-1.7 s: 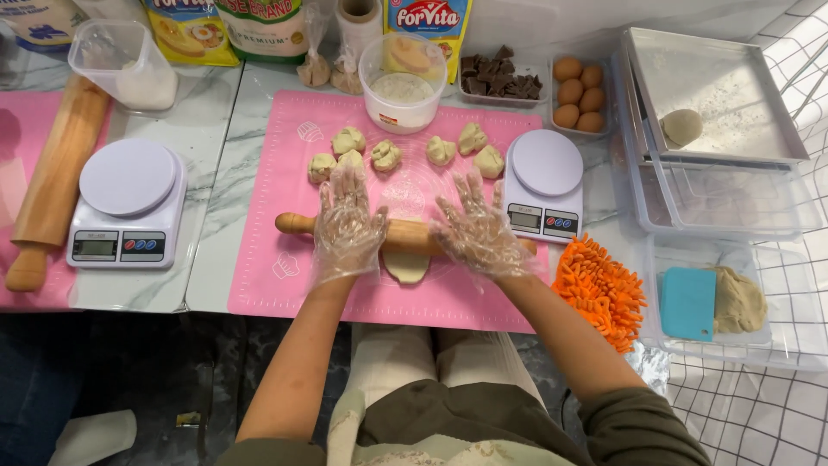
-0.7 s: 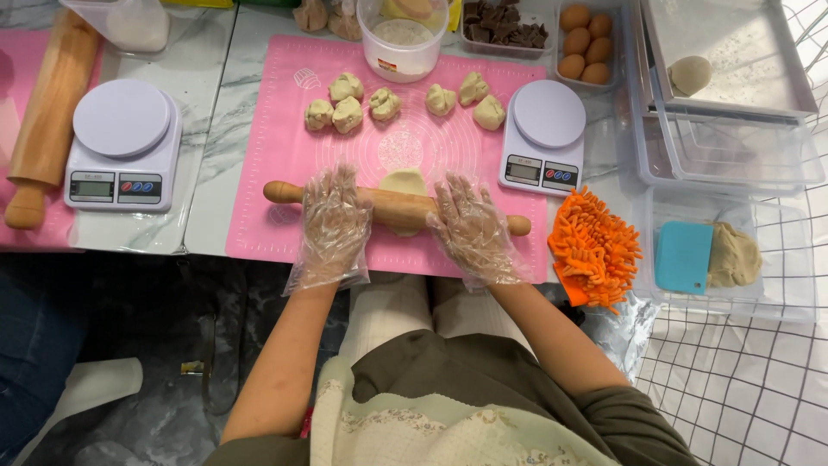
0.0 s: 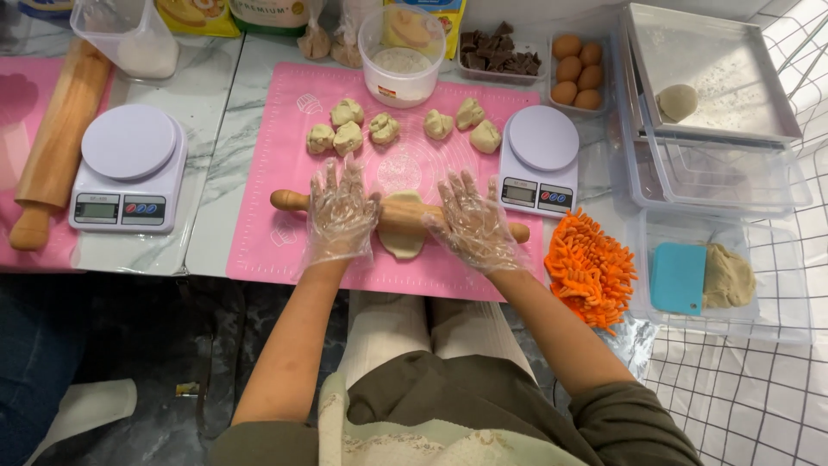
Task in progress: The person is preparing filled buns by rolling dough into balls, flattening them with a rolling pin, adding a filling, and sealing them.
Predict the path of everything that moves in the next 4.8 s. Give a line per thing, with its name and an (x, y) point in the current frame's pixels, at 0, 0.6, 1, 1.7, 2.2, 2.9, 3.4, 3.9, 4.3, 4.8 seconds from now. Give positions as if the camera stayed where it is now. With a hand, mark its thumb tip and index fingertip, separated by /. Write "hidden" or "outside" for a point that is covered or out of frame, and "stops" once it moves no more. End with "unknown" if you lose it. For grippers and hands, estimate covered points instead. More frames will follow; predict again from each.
wooden rolling pin: (400, 216) (402, 202) (397, 235) (436, 167) (507, 161) (399, 169) (381, 213) (381, 191) (381, 209) (379, 232)
left hand: (382, 194)/(359, 164) (381, 168)/(357, 137) (376, 230)/(350, 202) (361, 198)/(339, 167) (419, 204)/(415, 193) (339, 208)/(326, 195) (352, 184)/(324, 151) (363, 146)/(334, 108) (342, 182)/(324, 148) (336, 218)/(314, 189)
right hand: (426, 218)/(439, 181) (431, 195)/(430, 164) (417, 264)/(430, 218) (462, 240)/(476, 203) (496, 229)/(513, 203) (443, 218)/(450, 184) (408, 231)/(402, 195) (398, 185)/(410, 180) (403, 205)/(398, 190) (411, 226)/(403, 216)

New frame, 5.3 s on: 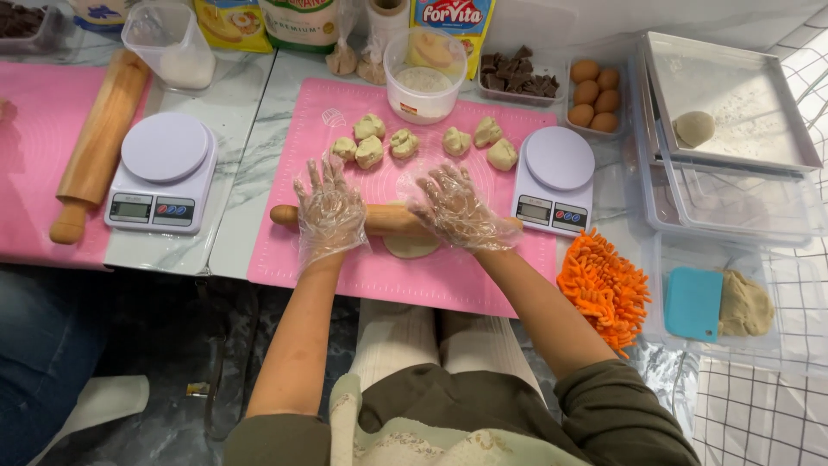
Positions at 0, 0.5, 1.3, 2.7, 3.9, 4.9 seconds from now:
wooden rolling pin: (395, 220) (398, 204) (392, 246) (392, 232) (436, 228) (427, 234)
left hand: (357, 190)/(336, 160) (362, 158)/(334, 127) (351, 238)/(322, 212) (344, 215)/(319, 186) (425, 171)/(388, 145) (358, 198)/(342, 175)
right hand: (410, 206)/(416, 180) (415, 183)/(421, 173) (421, 251)/(428, 242) (414, 234)/(427, 209) (463, 272)/(476, 235) (461, 273)/(463, 242)

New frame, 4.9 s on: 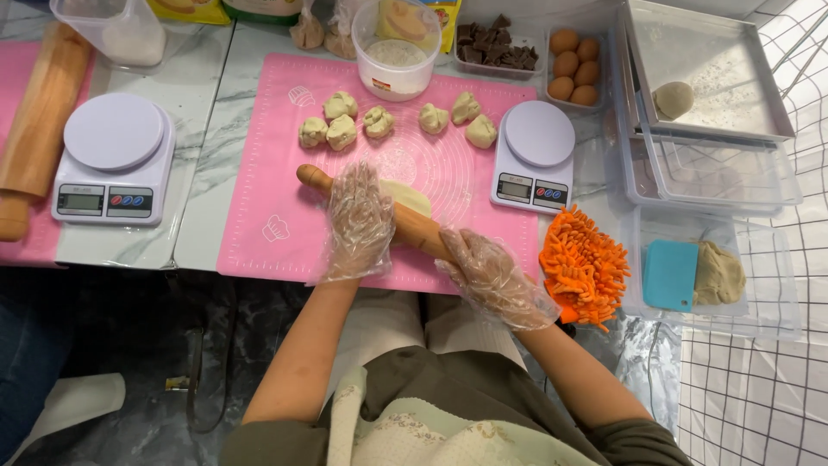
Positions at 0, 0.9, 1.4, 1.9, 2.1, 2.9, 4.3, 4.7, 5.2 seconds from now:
wooden rolling pin: (405, 224) (387, 229) (300, 206) (271, 192) stops
piece of pale dough: (405, 203) (405, 203) (405, 203) (405, 203) (405, 203) (405, 203) (405, 203) (405, 203) (390, 214)
dark chocolate chunk: hidden hidden hidden hidden hidden hidden (462, 95) (392, 208) (388, 214)
left hand: (329, 188)/(312, 163) (369, 240)/(319, 218) (327, 205)/(263, 185) (293, 185)/(242, 153) (297, 182)/(246, 148) (301, 153)/(251, 117) (296, 159)/(251, 146) (298, 194)/(252, 167) (300, 193)/(268, 166)
right hand: (441, 263)/(442, 230) (436, 275)/(431, 238) (429, 243)/(446, 204) (464, 245)/(476, 223) (465, 245)/(476, 225) (539, 52)/(543, 51) (463, 94)/(469, 80) (390, 201)/(389, 195) (414, 196)/(414, 188)

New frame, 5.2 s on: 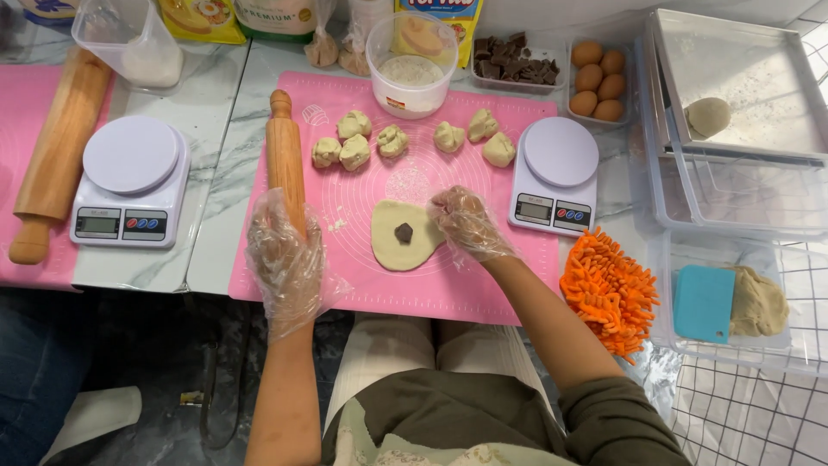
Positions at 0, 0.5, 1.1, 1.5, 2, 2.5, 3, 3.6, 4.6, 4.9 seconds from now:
piece of pale dough: (405, 236) (405, 235) (404, 236) (403, 238) (403, 239) (404, 241) (404, 241) (424, 225) (421, 225) (431, 225)
dark chocolate chunk: (404, 233) (404, 233) (404, 233) (404, 233) (404, 233) (404, 233) (403, 235) (421, 220) (420, 221) (430, 226)
left hand: (313, 217)/(281, 191) (384, 213)/(381, 211) (391, 216)/(395, 214) (400, 207)/(404, 209) (400, 211)/(393, 207) (395, 221)/(401, 212) (409, 220)/(412, 209) (402, 218)/(400, 199) (420, 207)/(418, 200) (418, 228)/(411, 212)
right hand: (429, 215)/(429, 206) (424, 225)/(426, 215) (423, 215)/(420, 208) (410, 219)/(405, 211) (406, 218)/(405, 206) (402, 216)/(403, 206) (411, 234)/(422, 216) (425, 203)/(423, 191) (427, 213)/(430, 196) (423, 210)/(420, 202)

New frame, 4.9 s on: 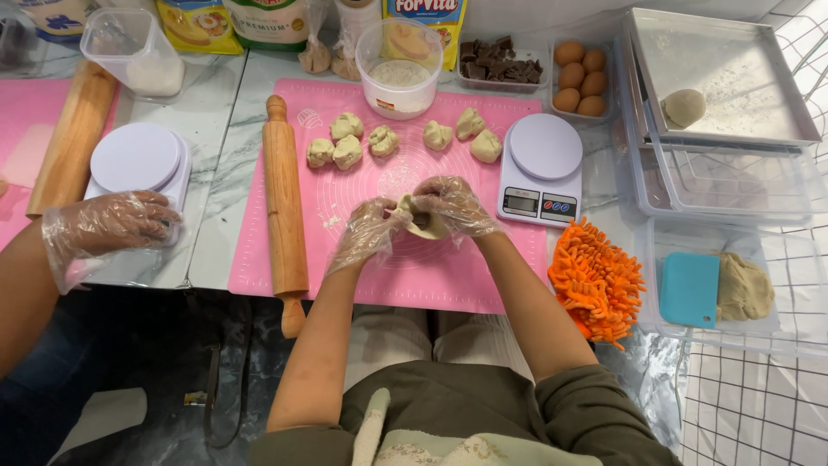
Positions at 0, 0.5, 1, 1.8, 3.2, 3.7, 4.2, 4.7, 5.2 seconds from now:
piece of pale dough: (422, 217) (419, 221) (421, 222) (416, 214) (407, 214) (410, 216) (405, 219) (413, 220) (416, 219)
right hand: (413, 203)/(411, 196) (409, 207)/(409, 192) (433, 211)/(428, 205) (431, 211)/(437, 191) (407, 206)/(403, 199) (422, 228)/(425, 209) (414, 222)/(413, 214) (411, 226)/(414, 224) (423, 222)/(421, 202)

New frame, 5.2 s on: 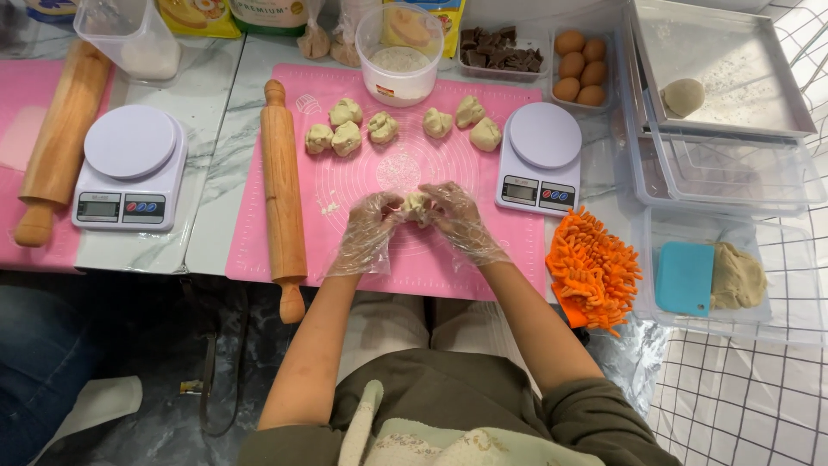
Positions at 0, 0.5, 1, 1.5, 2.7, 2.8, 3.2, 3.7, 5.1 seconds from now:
left hand: (402, 212)/(402, 197) (412, 200)/(418, 193) (412, 195)/(419, 181) (407, 195)/(415, 186) (412, 199)/(410, 189) (416, 199)/(414, 190) (414, 205)/(413, 204) (390, 206)/(391, 200) (402, 215)/(400, 205)
right hand: (422, 209)/(421, 190) (422, 195)/(420, 196) (419, 214)/(425, 201) (420, 198)/(422, 206) (421, 202)/(415, 186) (417, 202)/(413, 189) stops

